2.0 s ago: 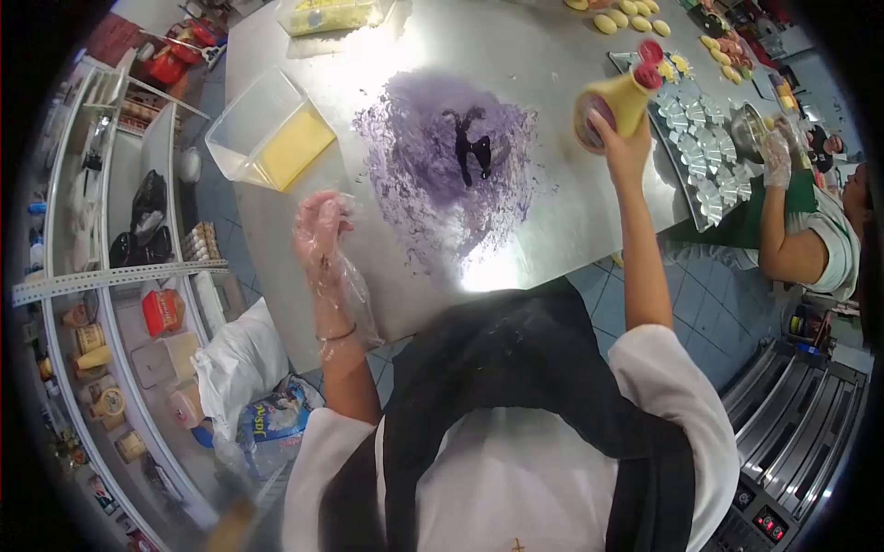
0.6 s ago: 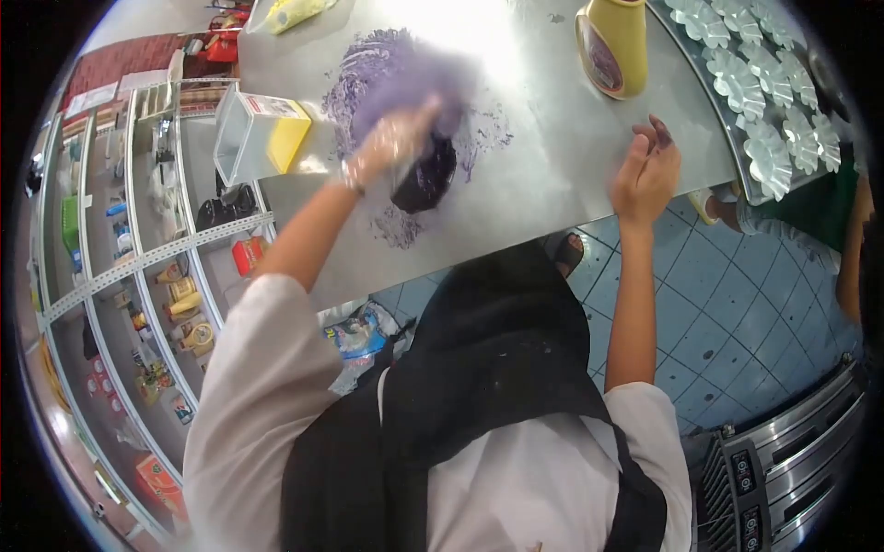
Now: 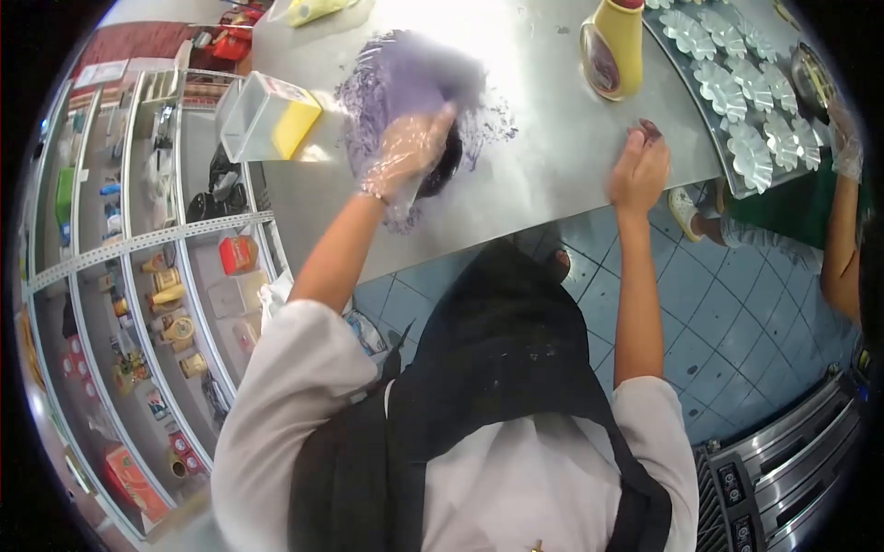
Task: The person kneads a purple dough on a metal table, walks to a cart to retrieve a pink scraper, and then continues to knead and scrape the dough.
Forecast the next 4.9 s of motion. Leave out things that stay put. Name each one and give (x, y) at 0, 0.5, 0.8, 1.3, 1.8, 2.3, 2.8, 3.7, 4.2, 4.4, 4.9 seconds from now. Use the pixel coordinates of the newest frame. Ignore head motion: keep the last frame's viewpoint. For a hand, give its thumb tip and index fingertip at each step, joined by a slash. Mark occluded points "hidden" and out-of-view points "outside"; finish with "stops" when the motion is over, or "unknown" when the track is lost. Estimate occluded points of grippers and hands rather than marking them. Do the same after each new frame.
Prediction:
purple dough: (425, 90) (421, 80) (438, 81) (419, 104) (433, 70) (425, 89) (431, 99) (439, 88) (424, 77) (420, 78) (421, 71)
left hand: (437, 114)/(425, 126) (394, 24)/(394, 14) (461, 38)/(470, 29) (426, 174)/(431, 165) (441, 64)/(421, 83) (372, 32)/(371, 33) (469, 142)/(438, 147) (459, 59)/(427, 82) (433, 184)/(410, 185) (444, 104)/(408, 120) (354, 63)/(362, 70)
right hand: (635, 137)/(639, 125) (634, 131)/(640, 125) (636, 133)/(641, 128) (632, 138)/(639, 135) (629, 137)/(635, 133) (633, 134)/(636, 132) (630, 136)/(633, 136) (633, 139)/(635, 137) (625, 137)/(629, 133) stops

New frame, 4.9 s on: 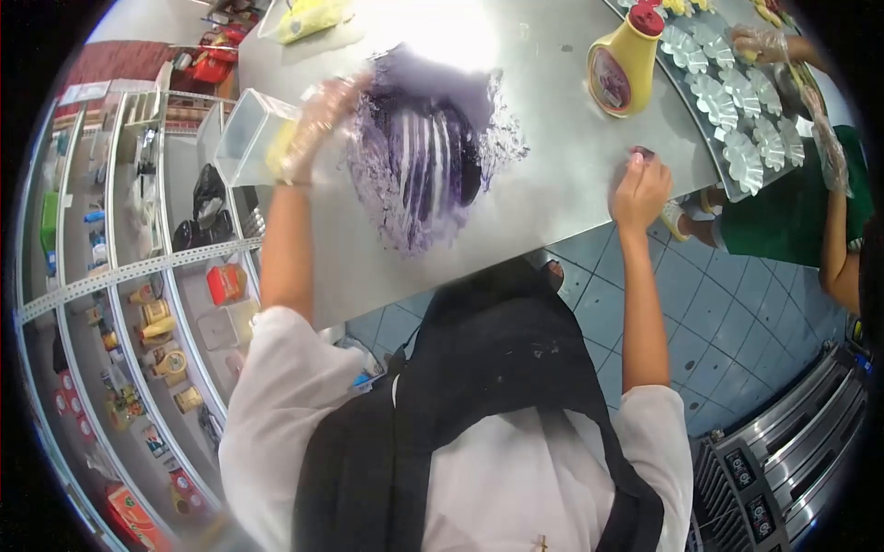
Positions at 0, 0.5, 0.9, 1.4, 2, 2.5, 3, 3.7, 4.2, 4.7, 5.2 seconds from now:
purple dough: (435, 90) (450, 117) (450, 155) (432, 109) (434, 128) (426, 90) (433, 98) (428, 137) (440, 142) (437, 137) (434, 118)
left hand: (368, 80)/(371, 88) (502, 114)/(474, 122) (521, 230)/(466, 242) (476, 96)/(465, 85) (507, 186)/(466, 209) (463, 89)/(438, 111) (439, 45)/(449, 42) (343, 93)/(350, 104) (482, 106)/(487, 92) (463, 191)/(430, 194) (485, 113)/(450, 135)

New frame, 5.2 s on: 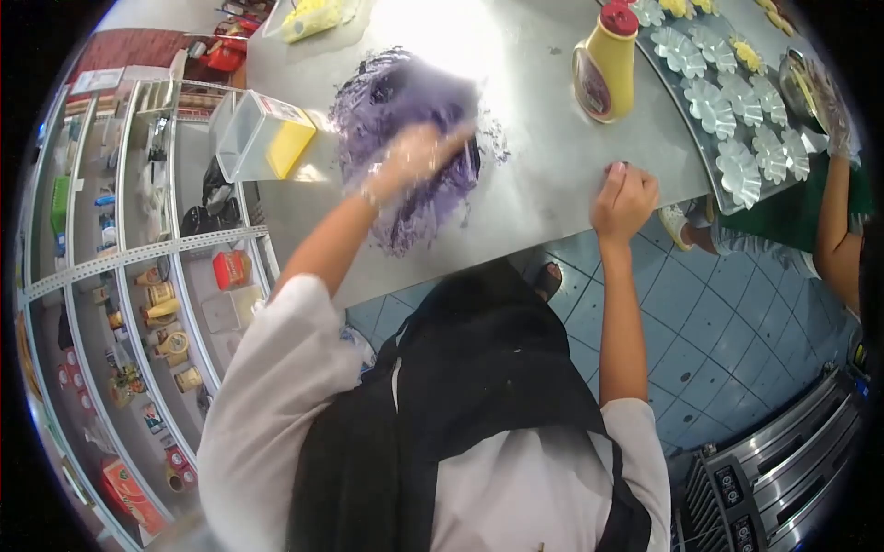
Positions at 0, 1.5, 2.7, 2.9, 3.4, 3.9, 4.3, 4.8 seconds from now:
purple dough: (418, 121) (426, 132) (411, 134) (411, 152) (414, 151) (414, 148) (428, 135) (403, 174)
left hand: (462, 118)/(431, 139) (480, 129)/(486, 119) (487, 184)/(449, 186) (456, 225)/(412, 236) (455, 98)/(430, 126) (361, 124)/(354, 140) (424, 80)/(416, 75) (356, 165)/(331, 143)

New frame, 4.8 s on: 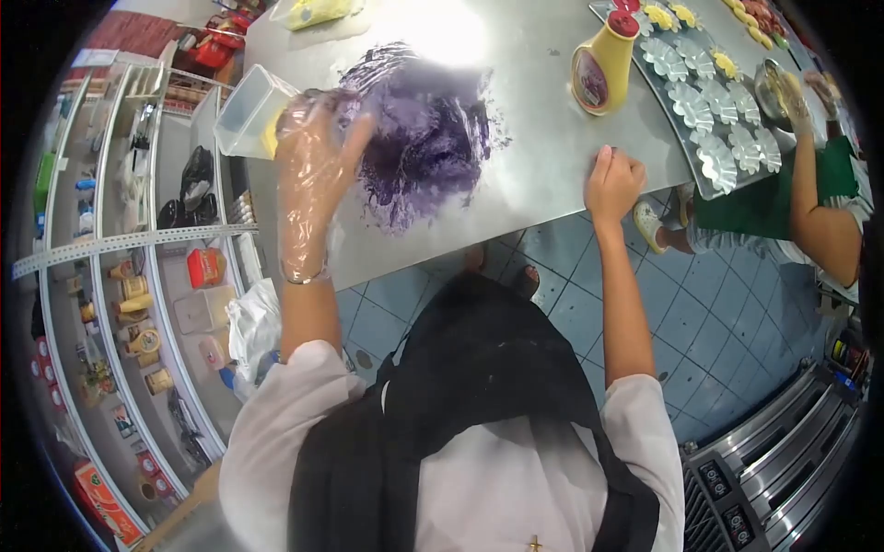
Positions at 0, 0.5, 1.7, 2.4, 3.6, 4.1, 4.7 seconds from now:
left hand: (384, 123)/(359, 102) (397, 66)/(385, 63) outside (810, 410)/(814, 444) unknown
right hand: (604, 151)/(602, 158) (607, 150)/(609, 159) (475, 218)/(508, 190) (700, 433)/(690, 432) (838, 335)/(835, 335) (861, 273)/(860, 272) unknown

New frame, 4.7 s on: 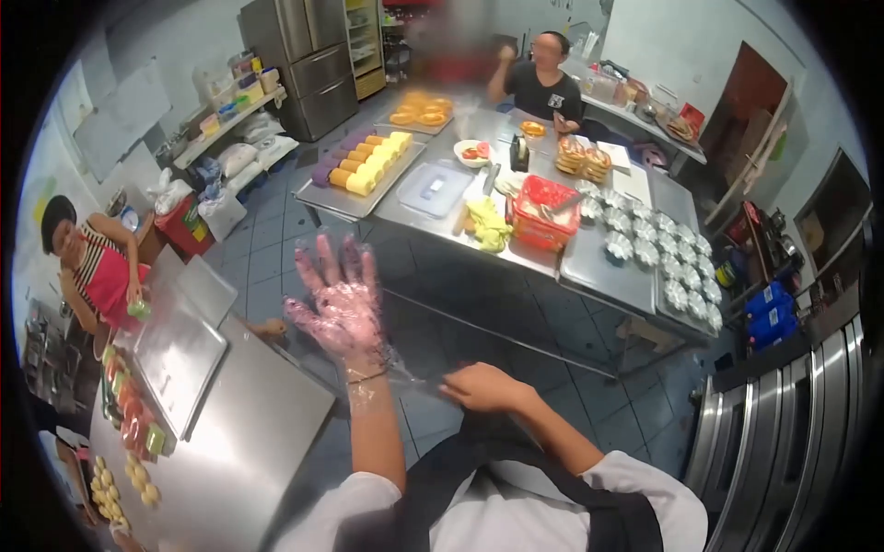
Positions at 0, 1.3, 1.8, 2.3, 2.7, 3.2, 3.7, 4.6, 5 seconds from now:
left hand: (284, 302)/(301, 250) (195, 172)/(203, 167) (213, 207)/(214, 202) (273, 140)/(275, 142) (313, 101)/(315, 106) (328, 96)/(331, 99) (357, 66)/(358, 69) (359, 70)/(358, 71) (360, 60)/(361, 61)
right hand: (447, 392)/(455, 390) (266, 178)/(271, 179) (289, 161)/(295, 165) (328, 161)/(330, 167) (349, 147)/(349, 151) (405, 81)/(406, 83) (407, 91)/(407, 93) outside outside

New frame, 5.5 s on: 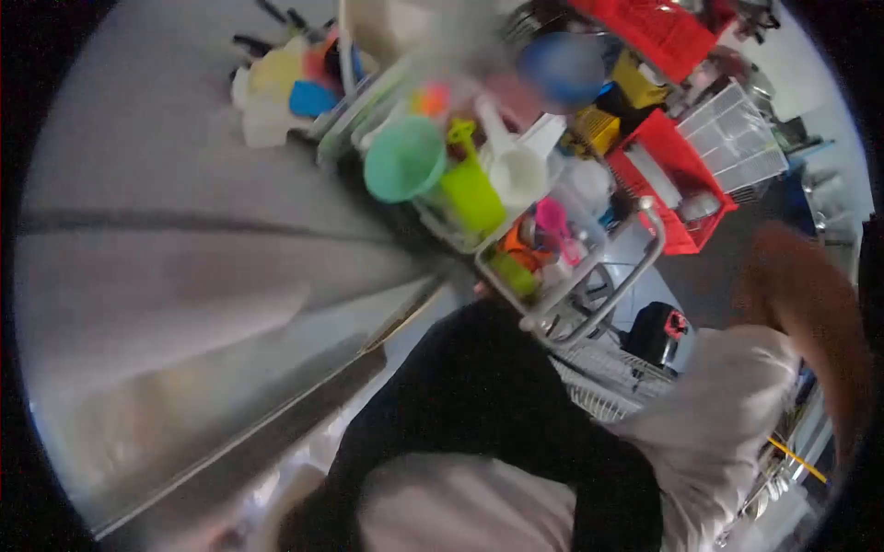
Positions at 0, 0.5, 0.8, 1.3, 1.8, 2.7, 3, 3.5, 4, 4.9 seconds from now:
pink plastic scraper: (511, 99) (511, 99) (508, 91) (503, 91) (545, 119) (285, 543) (299, 538) hidden hidden outside
left hand: (361, 434)/(366, 439) (370, 427)/(376, 432) (375, 430)/(381, 434) (389, 445)/(396, 448) (394, 459)/(402, 457) (385, 525)/(390, 521) (417, 546)/(423, 545) outside outside outside

